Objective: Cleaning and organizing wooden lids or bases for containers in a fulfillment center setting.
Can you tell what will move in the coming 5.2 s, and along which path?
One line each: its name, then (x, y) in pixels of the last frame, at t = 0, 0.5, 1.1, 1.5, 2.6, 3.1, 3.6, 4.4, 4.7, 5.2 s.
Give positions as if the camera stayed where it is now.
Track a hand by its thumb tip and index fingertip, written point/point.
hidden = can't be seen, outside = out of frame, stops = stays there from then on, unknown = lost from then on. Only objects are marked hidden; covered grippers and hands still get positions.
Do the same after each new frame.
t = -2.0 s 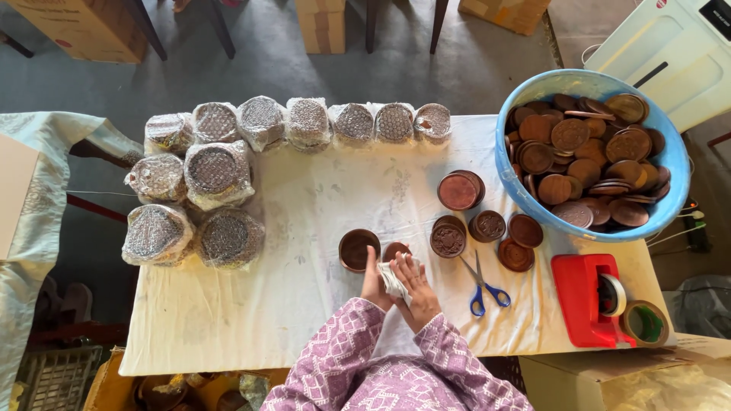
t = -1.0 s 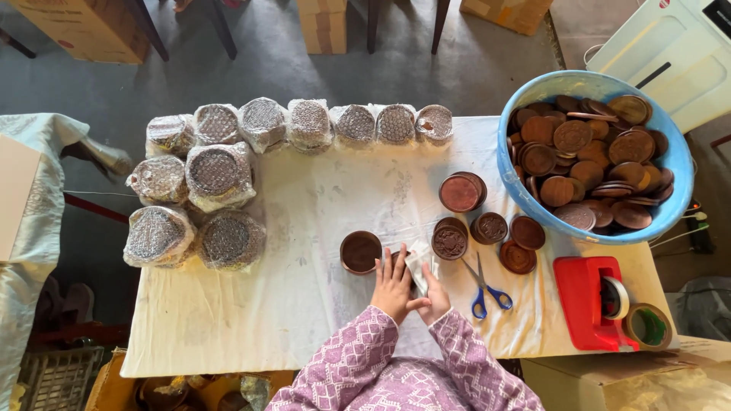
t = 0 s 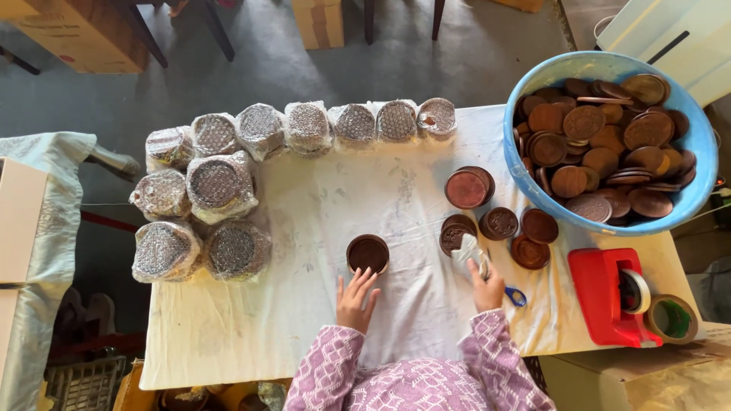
white wiping cloth: (469, 256) (442, 242) (413, 278) (400, 273) (390, 299) (424, 281) (432, 279) (403, 274) (400, 281) (431, 279)
round wooden coaster: (456, 237) (456, 233) (403, 267) (403, 266) (403, 264) (414, 271) (414, 284) hidden hidden (406, 273)
left hand: (377, 290)/(374, 274) (366, 297)/(368, 288) (382, 264)/(400, 255) (397, 274)/(424, 270) (384, 253)/(399, 238) (412, 273)/(411, 247) (426, 290)/(396, 247) (390, 271)/(414, 261) (370, 260)/(394, 244) (431, 296)/(420, 260)
right hand: (468, 262)/(469, 257) (456, 253)/(447, 228) (418, 280)/(422, 263) (402, 284)/(404, 252) (390, 314)/(390, 278) (432, 274)/(416, 255) (438, 273)/(427, 269) (403, 283)/(401, 254) (401, 290)/(403, 260) (429, 280)/(422, 278)

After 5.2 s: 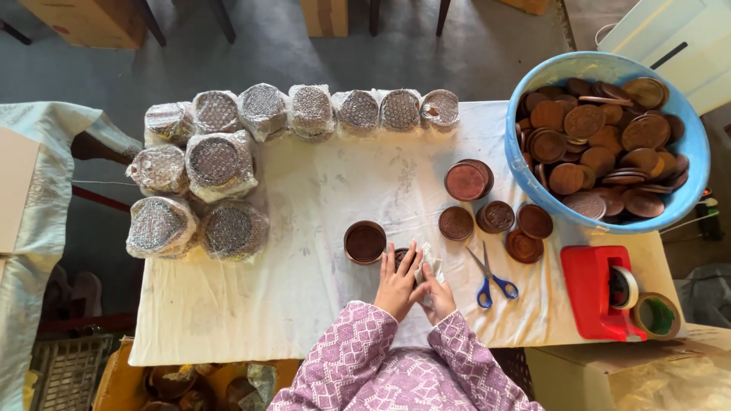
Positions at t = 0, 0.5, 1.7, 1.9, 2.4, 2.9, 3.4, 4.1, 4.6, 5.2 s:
white wiping cloth: (429, 269) (436, 267) (444, 223) (461, 218) (437, 230) (382, 288) (389, 288) (393, 256) (394, 252) (424, 249)
round wooden coaster: (405, 263) (389, 261) (366, 239) stops
round wooden coaster: (456, 223) (456, 223) (459, 216) (452, 218) (456, 222) (397, 267) (400, 259) hidden hidden hidden
left hand: (430, 285)/(420, 250) (408, 279)/(377, 240) (342, 256)/(328, 244) (348, 257)/(339, 246) (363, 259)/(364, 251) (377, 250)/(405, 241) (379, 239)/(410, 230) (380, 252)/(410, 229) (405, 249)/(417, 227) (422, 251)/(414, 222)
right hand: (428, 270)/(421, 268) (431, 266)/(435, 262) (450, 234)/(450, 213) (463, 225)/(466, 209) (437, 250)/(442, 217) (394, 288)/(395, 264) (387, 307)/(385, 273) (396, 271)/(403, 234) (402, 265)/(408, 230) (431, 257)/(419, 244)

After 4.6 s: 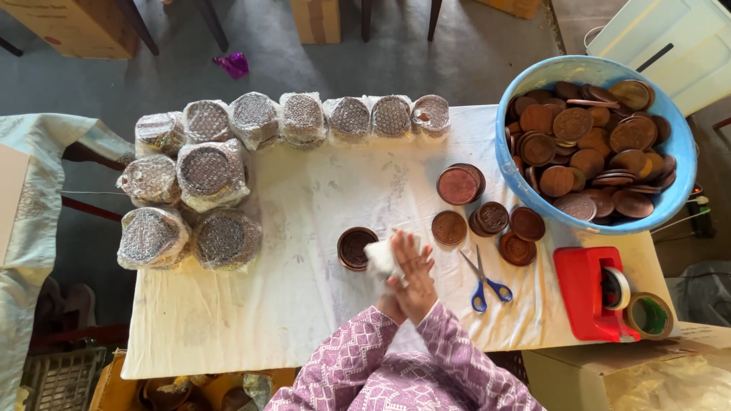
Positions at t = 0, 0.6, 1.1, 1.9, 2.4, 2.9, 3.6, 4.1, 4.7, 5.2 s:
white wiping cloth: (383, 260) (414, 256) (413, 249) (383, 263) (384, 265) (390, 269) (416, 251) (391, 271) (412, 286) (422, 278)
round wooden coaster: hidden hidden (402, 265) (386, 243) (392, 240) (390, 243) (402, 268) (393, 285) (344, 259) (376, 259)
left hand: (394, 257)/(407, 234) (411, 258)/(402, 229) (392, 254)/(403, 245) (362, 234)/(382, 219) (363, 230)/(388, 215) (379, 236)/(386, 220) (392, 253)/(401, 246) (363, 247)/(393, 235) (316, 245)/(341, 228) (370, 256)/(366, 251)
right hand: (391, 273)/(396, 238) (420, 263)/(409, 251) (416, 255)/(418, 235) (386, 282)/(382, 249) (388, 283)/(389, 246) (393, 290)/(393, 253) (415, 259)/(411, 244) (396, 282)/(387, 259) (415, 291)/(413, 276) (428, 283)/(429, 273)

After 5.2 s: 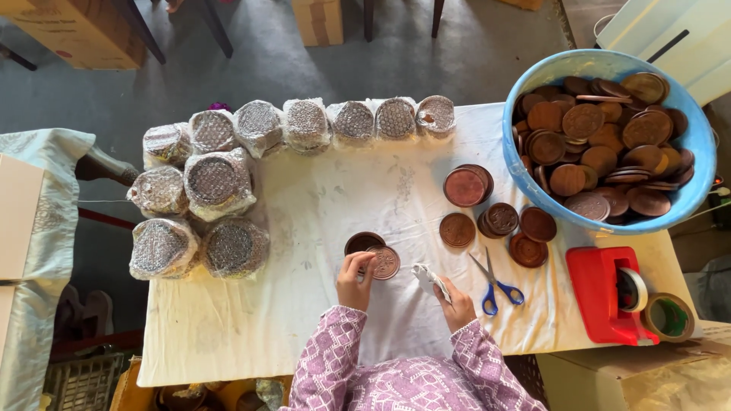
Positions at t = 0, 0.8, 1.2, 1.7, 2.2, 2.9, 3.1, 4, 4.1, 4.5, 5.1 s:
white wiping cloth: (429, 280) (404, 267) (400, 269) (374, 277) (422, 278) (447, 243) (449, 236) (408, 270) (411, 260) (410, 264) (408, 258)
round wooden coaster: (382, 263) (383, 258) (382, 258) (363, 252) stops
round wooden coaster: (457, 229) (457, 229) (457, 229) (457, 229) (457, 229) (453, 226) (447, 230) (402, 261) (406, 275) (404, 266) (407, 261)
left hand: (375, 260)/(371, 254) (386, 278)/(381, 261) (380, 276)/(376, 260) (365, 284)/(362, 262) (377, 273)/(367, 250) (324, 291)/(322, 280) (342, 290)/(339, 277) (385, 259)/(408, 247) (399, 263)/(424, 257) (388, 257)/(406, 243) (393, 254)/(414, 241)
right hand: (436, 285)/(436, 275) (414, 261)/(405, 261) (410, 264)/(405, 262) (383, 274)/(382, 261) (427, 276)/(427, 268) (441, 242)/(460, 215) (446, 241)/(454, 218) (414, 282)/(401, 258) (412, 274)/(399, 250) (410, 275)/(404, 248) (402, 271)/(399, 242)

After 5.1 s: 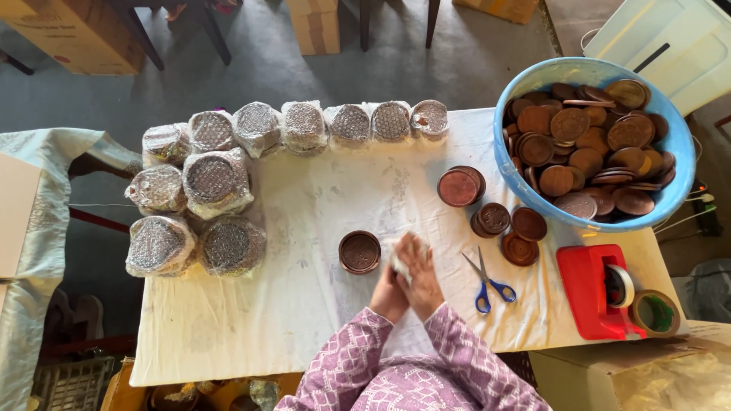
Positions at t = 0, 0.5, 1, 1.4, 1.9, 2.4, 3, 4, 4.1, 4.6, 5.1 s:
white wiping cloth: (403, 260) (427, 260) (422, 255) (390, 280) (394, 260) (432, 253) (402, 258) (414, 268) (417, 266) (430, 260) (390, 270)
round wooden coaster: (403, 264) (406, 260) (400, 267) (392, 248) (393, 243) (413, 263) hidden (374, 249) (394, 258) (411, 274) (398, 254)
left hand: (389, 257)/(410, 244) (417, 274)/(419, 254) (385, 252)/(403, 241) (360, 241)/(385, 227) (362, 245)/(396, 235) (429, 282)/(421, 250) (375, 245)/(408, 238) (355, 233)/(369, 218) (399, 247)/(390, 225) (402, 270)/(398, 245) (358, 250)/(391, 238)
right hand: (398, 274)/(395, 245) (429, 257)/(418, 250) (411, 257)/(416, 243) (392, 288)/(386, 270) (393, 272)/(391, 245) (427, 255)/(426, 247) (407, 267)/(401, 245) (425, 265)/(413, 256) (432, 259)/(416, 256) (415, 269)/(421, 254) (393, 290)/(385, 265)

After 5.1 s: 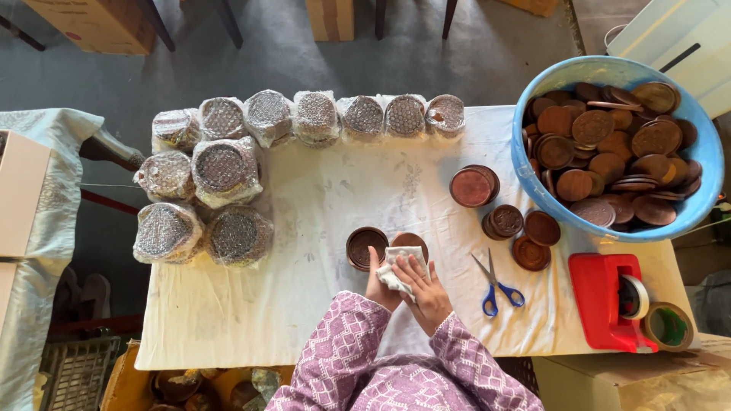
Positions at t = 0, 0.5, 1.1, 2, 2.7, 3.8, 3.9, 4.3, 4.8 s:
white wiping cloth: (399, 268) (433, 256) (427, 274) (451, 269) (471, 279) (474, 294) (472, 294) (467, 238) (462, 234)
round wooden coaster holder: (367, 249) (367, 249) (367, 249) (367, 247) (401, 237) (401, 237) (401, 237) (401, 237) (391, 228)
round wooden coaster: (408, 251) (413, 251) (387, 270) (369, 246) (401, 235) (401, 235) (401, 235) (401, 235) (390, 226)
left hand: (368, 246)/(402, 236) (424, 269)/(416, 250) (406, 289)/(374, 252) (364, 273)/(381, 224) (392, 308)/(385, 269) (173, 368)/(162, 377) (156, 403)/outside (383, 316)/(375, 284) (363, 308)/(365, 293)
right hand: (401, 288)/(394, 263) (439, 257)/(426, 253) (444, 269)/(428, 267) (471, 265)/(456, 260) (491, 277)/(478, 272) (483, 293)/(481, 288) (484, 292)/(481, 289) (447, 263)/(463, 230) (374, 235)/(404, 201)

